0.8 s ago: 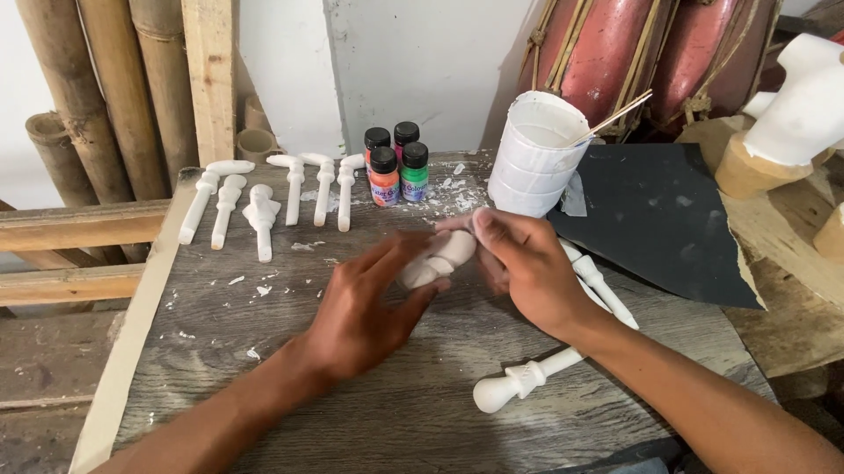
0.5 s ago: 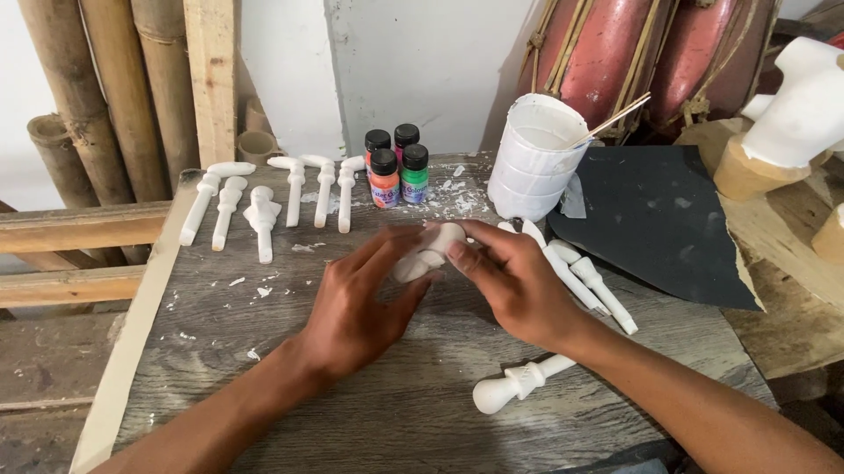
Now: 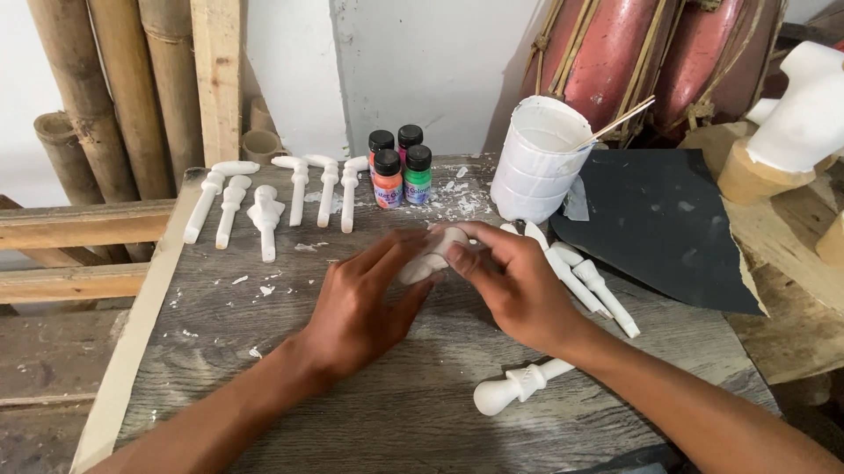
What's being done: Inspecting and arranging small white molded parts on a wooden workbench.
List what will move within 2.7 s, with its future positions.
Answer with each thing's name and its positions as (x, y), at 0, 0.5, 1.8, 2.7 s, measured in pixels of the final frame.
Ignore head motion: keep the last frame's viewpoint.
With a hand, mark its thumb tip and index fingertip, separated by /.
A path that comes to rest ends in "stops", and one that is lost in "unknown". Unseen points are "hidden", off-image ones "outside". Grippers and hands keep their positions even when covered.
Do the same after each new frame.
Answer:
rounded white molded part: (434, 257) (436, 259) (407, 240) (410, 258)
left hand: (428, 275)/(434, 250) (432, 276)/(440, 253) (401, 263)/(418, 222) (418, 275)/(425, 241)
right hand: (451, 251)/(432, 260) (452, 248)/(435, 268) (468, 233)/(453, 258) (446, 259)/(440, 234)

